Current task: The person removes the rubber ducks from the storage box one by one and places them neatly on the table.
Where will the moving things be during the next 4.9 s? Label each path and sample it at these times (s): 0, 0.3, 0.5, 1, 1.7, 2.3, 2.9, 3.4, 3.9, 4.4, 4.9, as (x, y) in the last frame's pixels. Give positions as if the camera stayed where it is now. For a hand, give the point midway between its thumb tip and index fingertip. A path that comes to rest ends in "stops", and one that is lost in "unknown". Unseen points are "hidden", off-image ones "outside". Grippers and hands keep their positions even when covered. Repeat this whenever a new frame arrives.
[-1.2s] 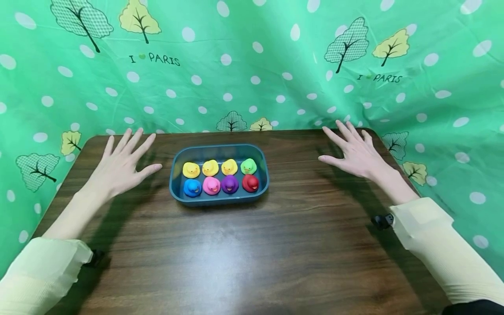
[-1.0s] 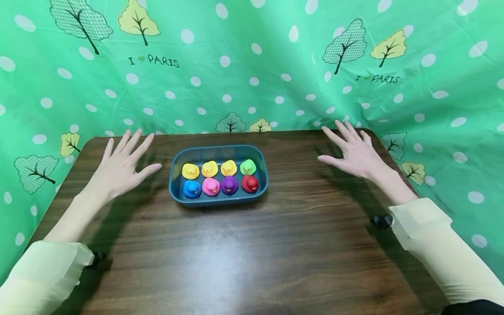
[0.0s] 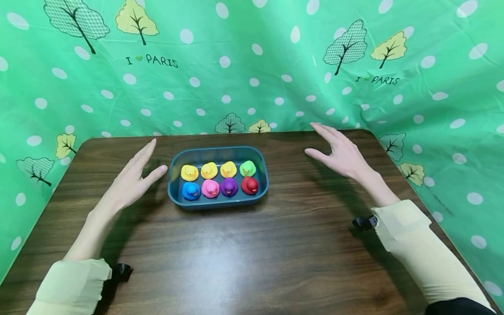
left hand: (165, 154) (171, 157) (174, 159) (178, 166) (179, 173) stops
right hand: (317, 137) (312, 135) (307, 134) (290, 136) (265, 146) (253, 158) (250, 165) stops

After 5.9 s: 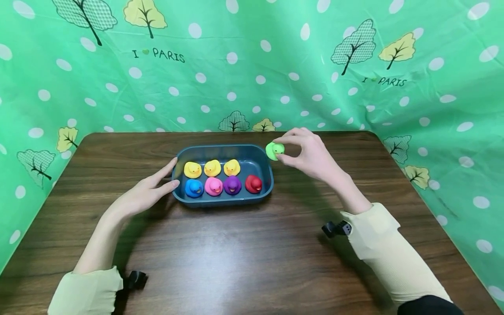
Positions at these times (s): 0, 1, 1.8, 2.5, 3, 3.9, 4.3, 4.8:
green rubber duck: (275, 151) (282, 156) (282, 162) stops
right hand: (282, 150) (290, 155) (291, 160) (291, 162) (291, 163) (292, 153) (279, 156) (264, 171)

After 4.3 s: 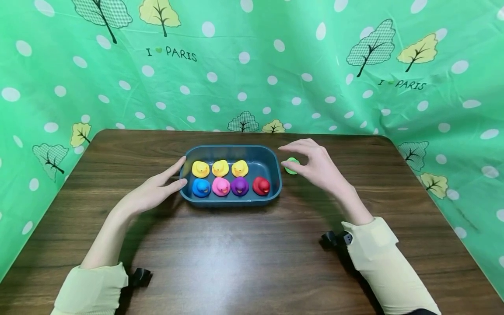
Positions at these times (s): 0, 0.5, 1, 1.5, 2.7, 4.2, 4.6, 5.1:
red rubber duck: (261, 186) (261, 186) (261, 186) (261, 186) (259, 182) (290, 155) (298, 154) (307, 156)
right hand: (289, 158) (273, 173) (268, 182) (266, 186) (265, 185) (298, 154) (307, 152) (316, 153)

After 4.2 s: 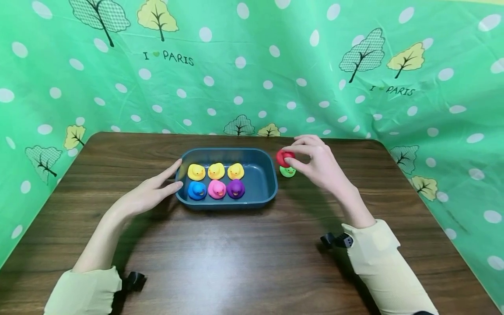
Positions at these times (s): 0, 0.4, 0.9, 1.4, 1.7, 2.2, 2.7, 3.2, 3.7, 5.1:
red rubber duck: (285, 157) (293, 156) (302, 159) (308, 160) (309, 162) (308, 166) (307, 168) stops
right hand: (293, 156) (302, 154) (311, 155) (317, 157) (317, 159) (317, 162) (316, 165) (316, 167) (315, 167) (313, 152)

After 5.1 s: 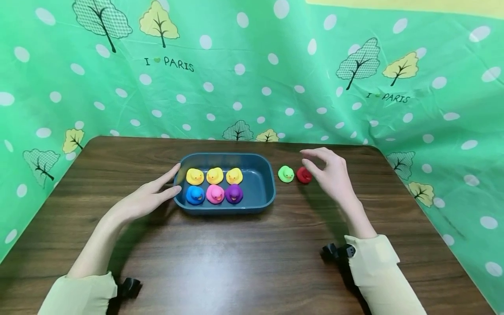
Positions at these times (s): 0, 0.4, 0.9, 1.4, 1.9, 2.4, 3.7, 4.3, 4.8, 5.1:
purple rubber duck: (234, 193) (234, 193) (234, 193) (234, 193) (234, 193) (234, 193) (234, 194) (237, 188) (243, 182) (250, 177)
right hand: (311, 157) (293, 159) (274, 163) (254, 171) (243, 177) (239, 187) (237, 195) (241, 189) (248, 184) (256, 178)

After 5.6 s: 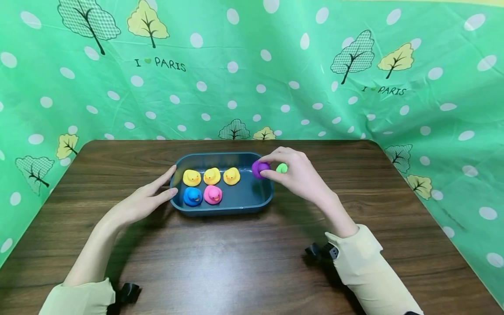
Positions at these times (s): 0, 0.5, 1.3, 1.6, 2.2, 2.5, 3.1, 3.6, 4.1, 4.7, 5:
purple rubber duck: (261, 169) (276, 164) (307, 162) (315, 160) (322, 161) (323, 164) (322, 166) (321, 169) stops
right hand: (267, 169) (284, 163) (317, 160) (325, 158) (331, 158) (332, 160) (332, 163) (332, 165) stops

